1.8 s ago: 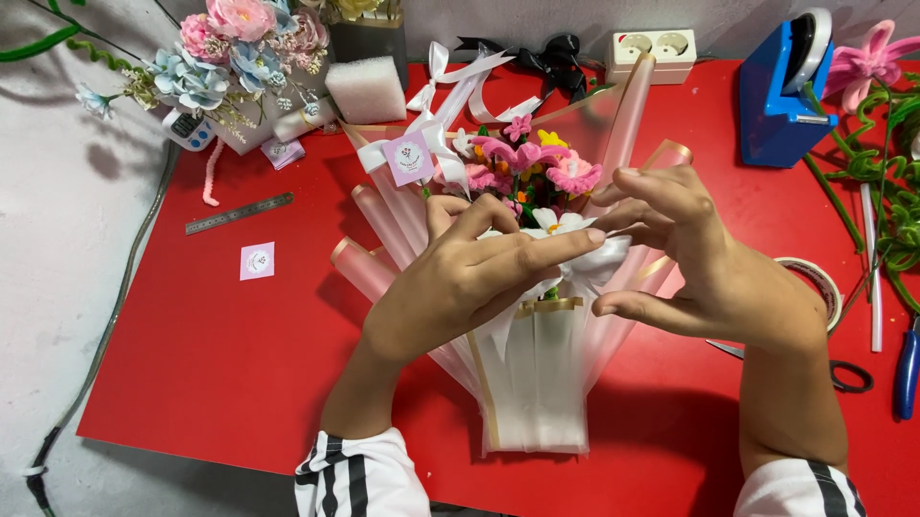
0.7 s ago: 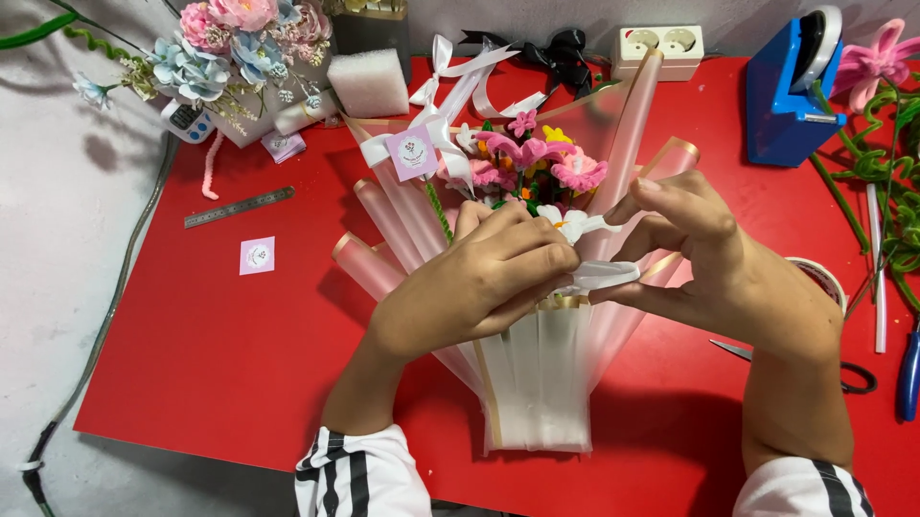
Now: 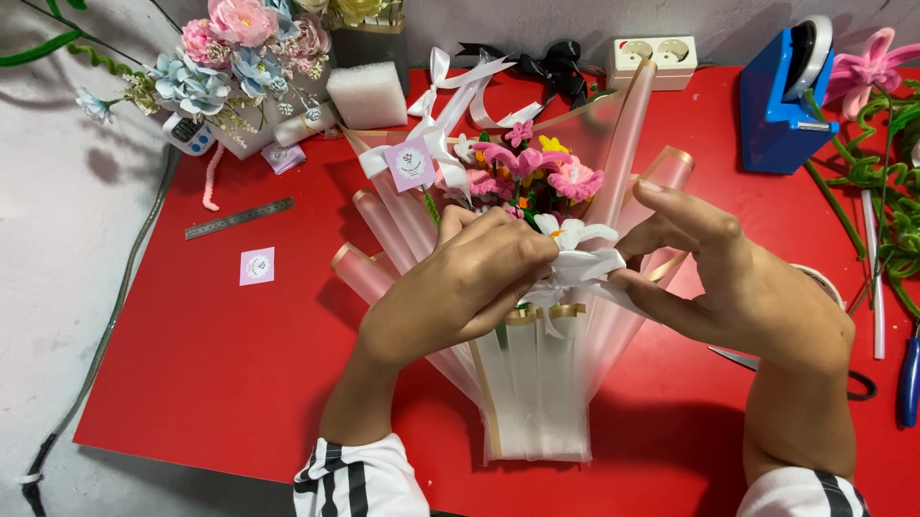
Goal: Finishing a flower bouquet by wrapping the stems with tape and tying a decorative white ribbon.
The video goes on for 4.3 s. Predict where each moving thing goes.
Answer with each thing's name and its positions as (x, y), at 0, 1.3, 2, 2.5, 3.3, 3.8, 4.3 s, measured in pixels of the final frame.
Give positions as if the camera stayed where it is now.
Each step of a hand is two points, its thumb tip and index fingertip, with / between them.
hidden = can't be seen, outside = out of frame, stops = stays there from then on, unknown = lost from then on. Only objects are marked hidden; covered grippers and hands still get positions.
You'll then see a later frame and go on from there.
white ribbon bow: (578, 271) (591, 264) (578, 272) (600, 328) (554, 419) (541, 414) (536, 413)
left hand: (542, 275)/(555, 263) (530, 277)/(560, 246) (550, 312)/(525, 209) (567, 310)/(580, 280) (515, 415)/(544, 410) (491, 431)/(528, 409) (491, 420)/(519, 405)
right hand: (621, 289)/(649, 195) (611, 294)/(638, 189) (624, 294)/(641, 195) (674, 373)/(681, 266) (597, 415)/(592, 394) (612, 429)/(550, 403) (612, 416)/(535, 402)

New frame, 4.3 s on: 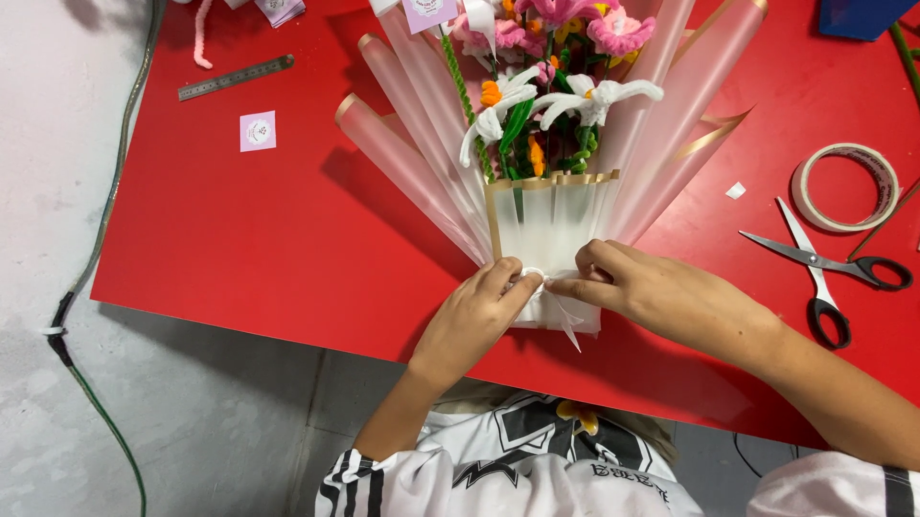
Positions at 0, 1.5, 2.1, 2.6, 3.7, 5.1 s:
left hand: (503, 293)/(534, 277) (518, 326)/(541, 278) (515, 335)/(552, 305) (521, 344)/(550, 305) (538, 330)/(564, 284) (518, 299)/(526, 242)
right hand: (630, 293)/(551, 274) (643, 292)/(576, 285) (642, 308)/(573, 315) (669, 314)/(577, 323) (650, 358)/(579, 353) (542, 277)/(549, 268)

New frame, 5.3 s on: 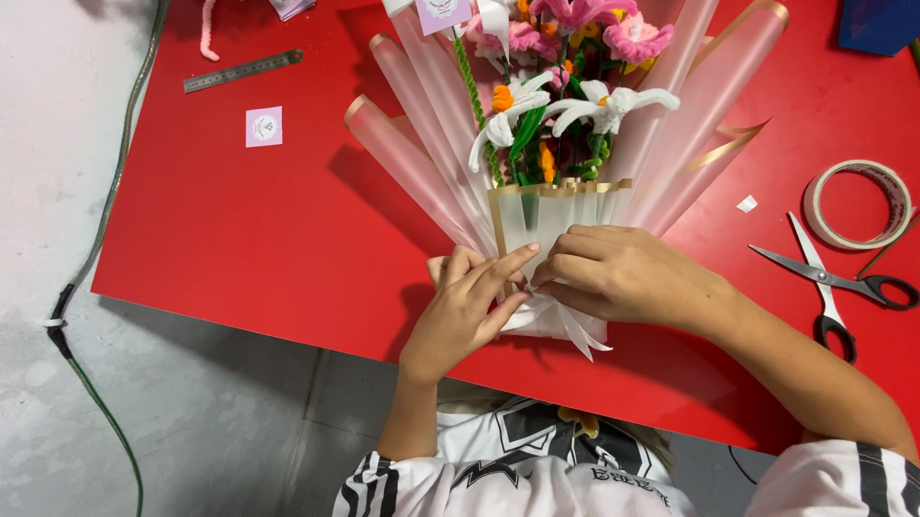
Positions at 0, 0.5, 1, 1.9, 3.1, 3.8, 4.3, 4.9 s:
wrapped flower bouquet: (558, 136) (558, 136) (558, 136) (558, 136) (558, 136) (551, 141) (519, 162) (520, 161)
white ribbon bow: (553, 307) (553, 307) (557, 298) (554, 297) (541, 303) (520, 295) (422, 302) (434, 302)
left hand: (524, 298)/(536, 244) (519, 300)/(537, 270) (517, 302)/(523, 280) (513, 282)/(536, 267) (510, 306)/(520, 295) (472, 310)/(468, 262) (383, 301)/(386, 256) (464, 338)/(462, 296)
right hand: (545, 283)/(555, 278) (548, 278)/(553, 269) (601, 245)/(586, 229) (597, 296)/(583, 279) (643, 298)/(549, 291) (595, 359)/(573, 324) (539, 385)/(491, 379) (761, 85)/(727, 36)

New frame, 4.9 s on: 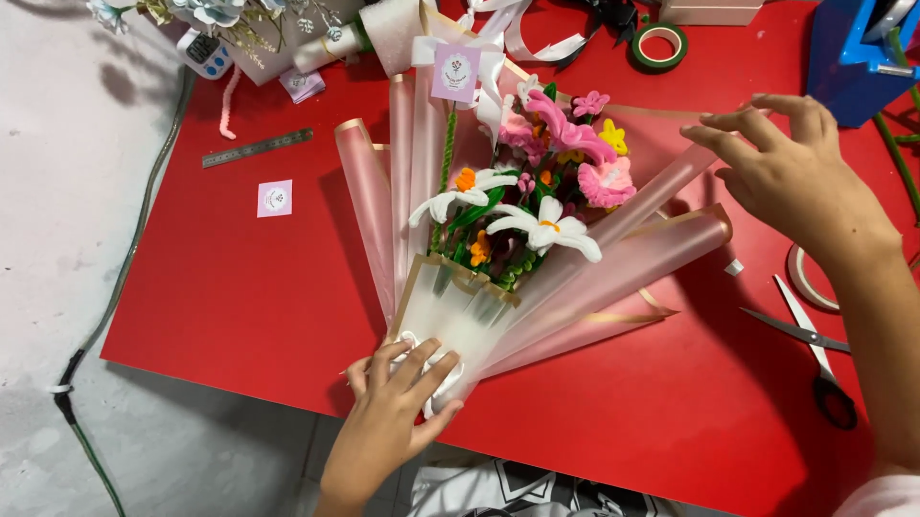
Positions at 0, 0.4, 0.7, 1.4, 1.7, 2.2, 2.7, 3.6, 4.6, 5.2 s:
wrapped flower bouquet: (510, 227) (504, 267) (497, 288) stops
white ribbon bow: (428, 368) (346, 342) (326, 343) (345, 329) stops
left hand: (458, 404)/(455, 362) (363, 406)/(385, 360) (337, 343)/(336, 307) (358, 324)/(358, 281) stops
right hand: (728, 162)/(692, 122) (744, 308)/(719, 285) (748, 333)/(722, 304) (652, 151)/(647, 125) (644, 148)/(642, 109) (624, 159)/(632, 115) (620, 119)/(617, 88) (619, 115)/(615, 82) (737, 300)/(732, 283) (717, 314)/(706, 305)

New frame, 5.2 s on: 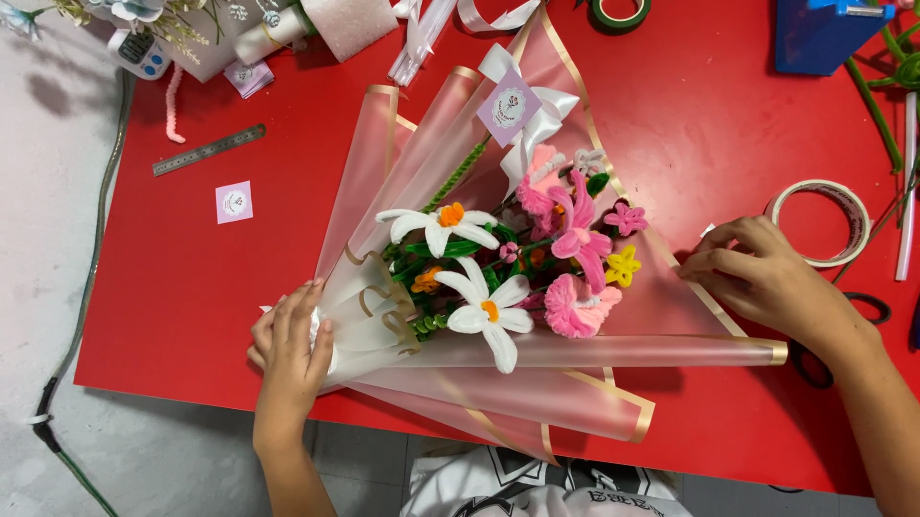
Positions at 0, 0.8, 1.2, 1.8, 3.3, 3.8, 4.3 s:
wrapped flower bouquet: (467, 273) (483, 264) (546, 240) (560, 244) (569, 229) (568, 229) (593, 197)
white ribbon bow: (313, 330) (381, 412) (537, 407) (579, 412) (590, 405) (579, 413) (586, 406)
left hand: (326, 326)/(322, 286) (385, 386)/(369, 361) (493, 428)/(474, 367) (556, 446)/(567, 411) (490, 413)/(518, 391) (500, 412)/(522, 364) (509, 402)/(533, 345)
right hand: (695, 277)/(683, 269) (829, 241)/(839, 193) (843, 315)/(868, 271) (639, 425)/(610, 391) (661, 429)/(614, 387) (622, 440)/(604, 371) (633, 422)/(620, 383)

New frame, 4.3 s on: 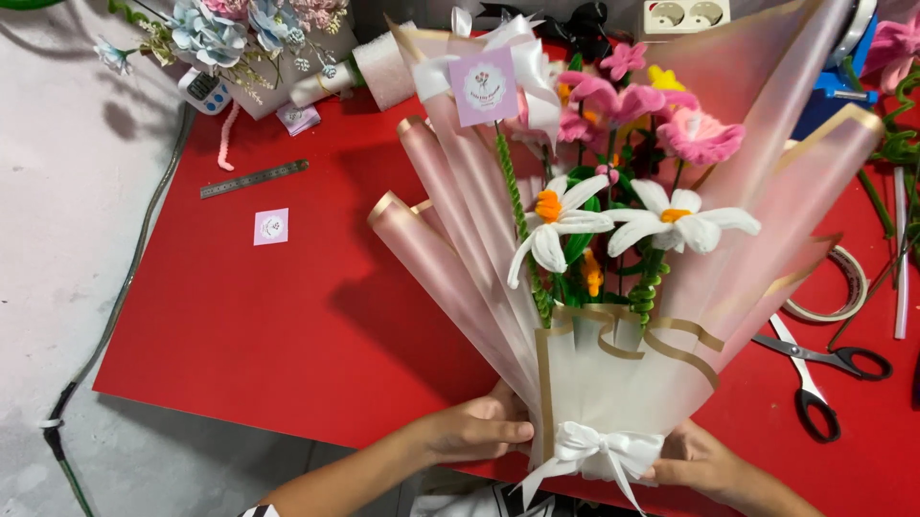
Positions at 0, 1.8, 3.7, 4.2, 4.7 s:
wrapped flower bouquet: (611, 244) (613, 129) (652, 158) (654, 155) (630, 138)
white ribbon bow: (601, 447) (565, 306) (549, 321) (551, 321) (551, 314)
left hand: (529, 432)/(551, 380) (536, 298)/(539, 291) (523, 308)/(541, 272) stops
right hand: (646, 469)/(632, 429) (820, 167)/(852, 108) unknown

